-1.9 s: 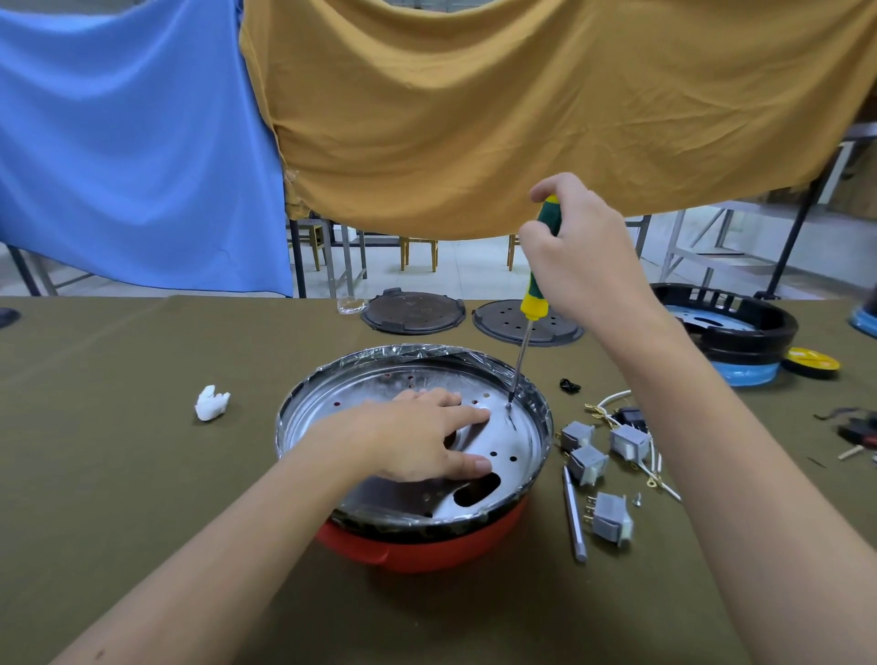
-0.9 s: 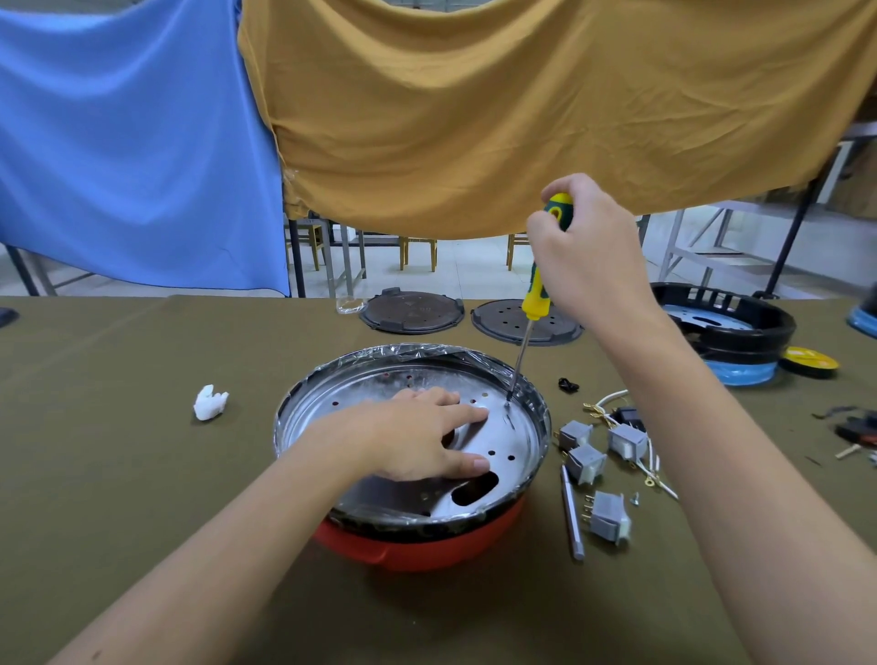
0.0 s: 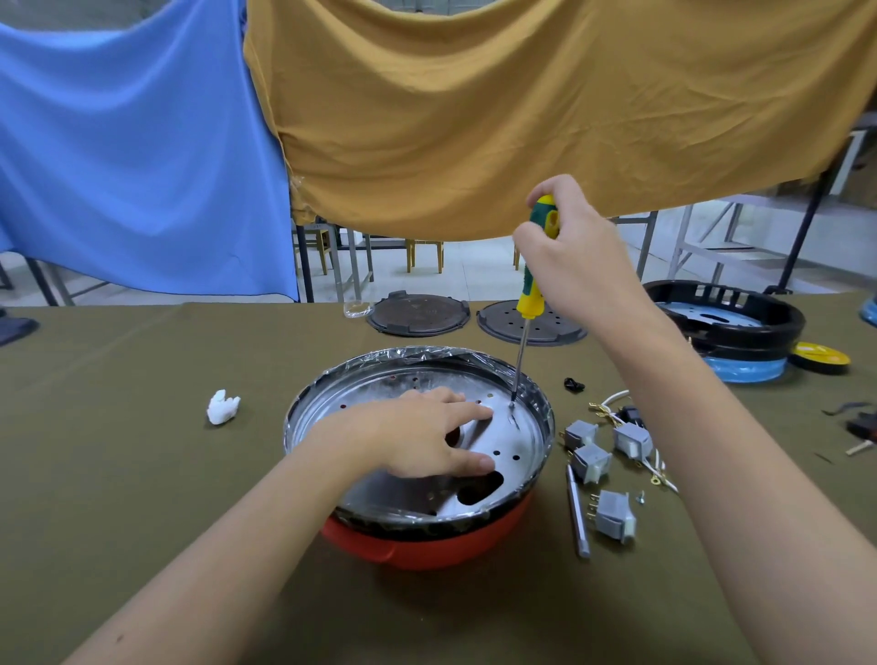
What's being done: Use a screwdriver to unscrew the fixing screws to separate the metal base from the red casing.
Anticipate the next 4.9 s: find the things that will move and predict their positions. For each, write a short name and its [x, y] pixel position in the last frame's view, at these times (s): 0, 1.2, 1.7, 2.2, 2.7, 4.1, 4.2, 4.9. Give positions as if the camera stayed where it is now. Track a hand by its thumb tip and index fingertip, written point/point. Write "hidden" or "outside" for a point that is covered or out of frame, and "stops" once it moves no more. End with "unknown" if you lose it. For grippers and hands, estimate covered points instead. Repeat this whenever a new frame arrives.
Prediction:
green and yellow screwdriver: [533, 293] [525, 288] [535, 269] [533, 305] [556, 347] [610, 378] [633, 399] [662, 408]
small silver screw: [513, 407] hidden [494, 370] [440, 368] [442, 375] hidden hidden [656, 496]
left hand: [493, 459]/[495, 406] [510, 396]/[501, 400] [492, 378]/[487, 380] [428, 373]/[429, 375] [432, 377]/[428, 384] [516, 396]/[508, 423] [489, 435]/[469, 432] [491, 450]/[430, 450]
right hand: [522, 222]/[523, 201] [517, 221]/[518, 178] [531, 194]/[554, 160] [572, 242]/[587, 241] [614, 319]/[628, 310] [567, 406]/[571, 412] [617, 437]/[616, 441] [637, 443]/[647, 449]

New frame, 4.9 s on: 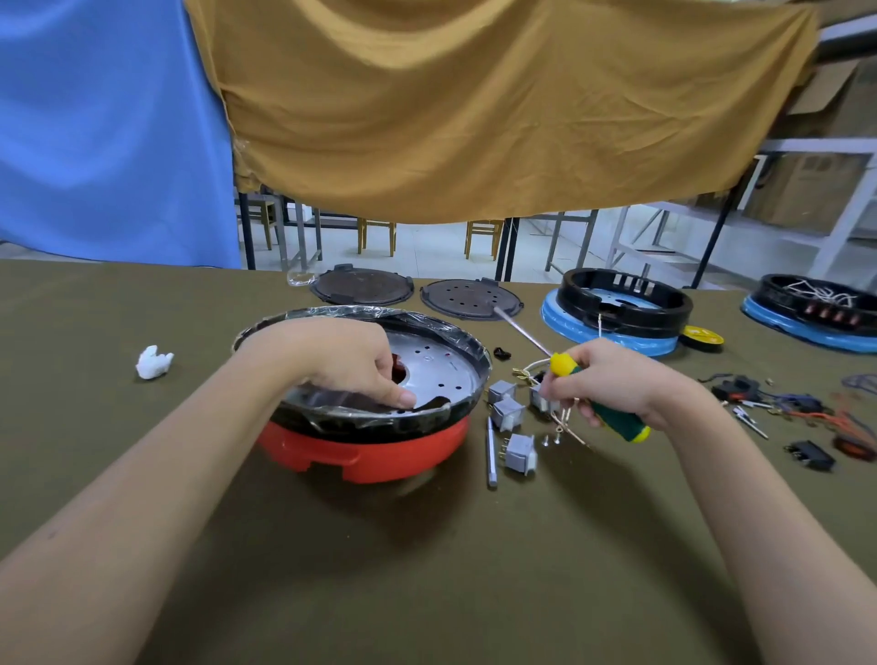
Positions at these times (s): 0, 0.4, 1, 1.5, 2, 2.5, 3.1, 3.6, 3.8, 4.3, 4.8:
green and yellow screwdriver: [567, 367] [533, 335] [507, 345] [503, 338] [475, 292] [494, 284] [500, 285] [490, 285] [476, 282] stops
red casing with metal base: [362, 392] [358, 360] [356, 415] [357, 420] stops
left hand: [419, 398]/[365, 401] [443, 363]/[378, 367] [342, 347]/[321, 328] [240, 376]/[236, 369] [413, 435]/[427, 366] [420, 426]/[426, 363] stops
right hand: [545, 397]/[554, 402] [477, 343]/[483, 359] [456, 357]/[470, 369] [474, 350]/[487, 361] [478, 271]/[506, 255] [493, 222]/[514, 209] [499, 221]/[519, 207] [479, 225]/[494, 202] [458, 206]/[467, 181] [444, 214]/[460, 192] [458, 218]/[475, 188]

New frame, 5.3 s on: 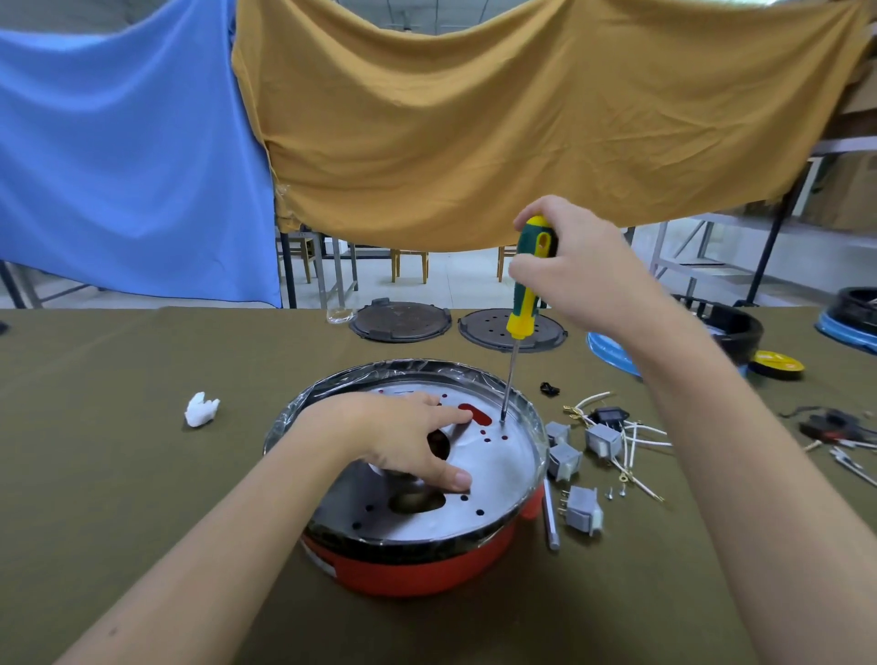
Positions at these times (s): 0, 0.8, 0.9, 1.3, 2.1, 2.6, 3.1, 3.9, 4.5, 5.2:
right hand: [514, 258]/[509, 227] [491, 259]/[519, 217] [503, 263]/[512, 216] [483, 251]/[522, 219] [525, 249]/[517, 209] [526, 242]/[521, 212] [511, 235]/[515, 220] [536, 234]/[530, 209] [494, 238]/[518, 213] [497, 232]/[512, 214]

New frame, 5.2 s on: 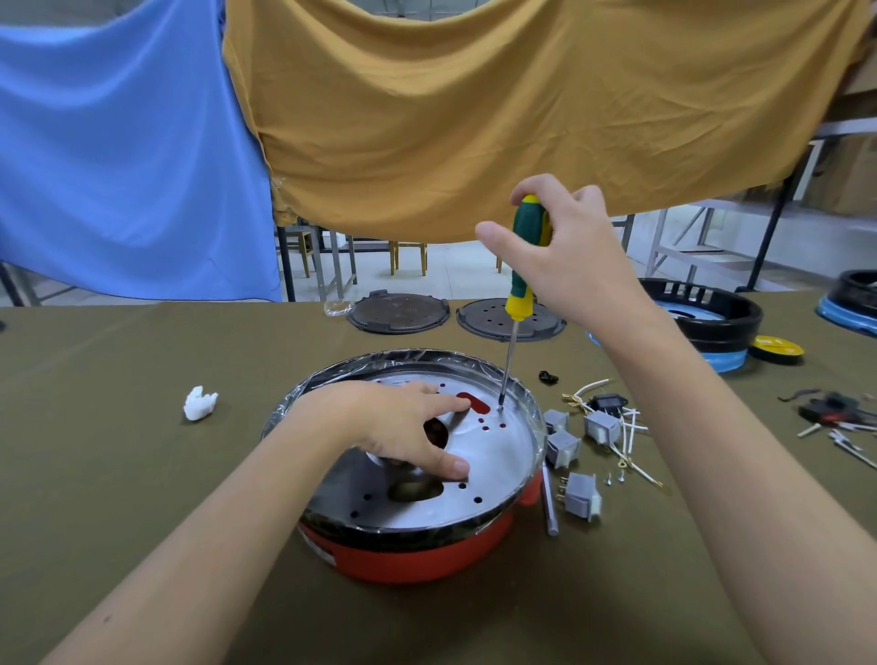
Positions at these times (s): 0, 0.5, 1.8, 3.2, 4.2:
green and yellow screwdriver: [521, 299] [516, 300] [508, 298] [490, 296] [713, 450]
left hand: [471, 469]/[472, 395] [496, 406]/[492, 391] [500, 401]/[488, 401] [444, 331]/[450, 344] [420, 494]/[410, 466]
right hand: [491, 218]/[507, 199] [497, 211]/[501, 198] [490, 217]/[506, 182] [457, 300]/[456, 291] [602, 477]/[604, 475]

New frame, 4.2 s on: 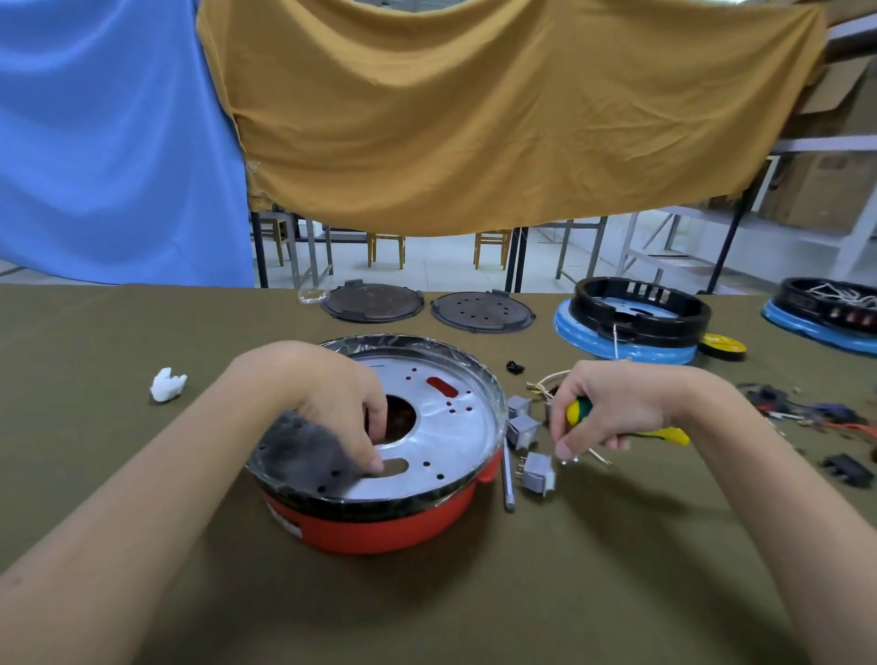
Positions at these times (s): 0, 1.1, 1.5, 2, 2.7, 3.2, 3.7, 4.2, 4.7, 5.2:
green and yellow screwdriver: [655, 431] [580, 437] [560, 417] [517, 308] [485, 298] [483, 300] [461, 291] stops
red casing with metal base: [377, 439] [350, 430] stops
left hand: [388, 470]/[380, 446] [427, 409]/[391, 426] [364, 371]/[340, 358] [417, 441]/[425, 385] [428, 442]/[430, 395] stops
right hand: [558, 457]/[560, 454] [464, 376]/[483, 408] [472, 376]/[475, 400] [498, 252]/[498, 230] [489, 221]/[504, 210] [483, 226]/[496, 215] [430, 225]/[467, 219] [419, 236]/[433, 200] [439, 232]/[445, 213] [450, 235]/[435, 206]

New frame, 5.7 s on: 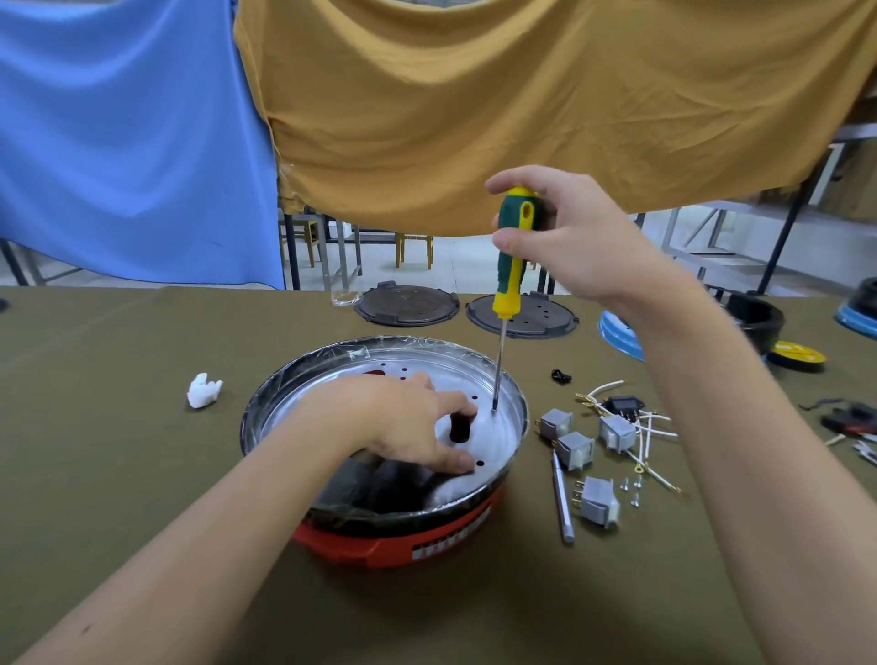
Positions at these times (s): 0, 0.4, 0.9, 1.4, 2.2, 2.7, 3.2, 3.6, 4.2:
right hand: [493, 239]/[483, 198] [482, 216]/[505, 188] [470, 227]/[499, 200] [490, 218]/[496, 201] [489, 219]/[503, 178] [484, 217]/[502, 181] [491, 207]/[511, 182] [479, 216]/[515, 199] [475, 211]/[505, 187]

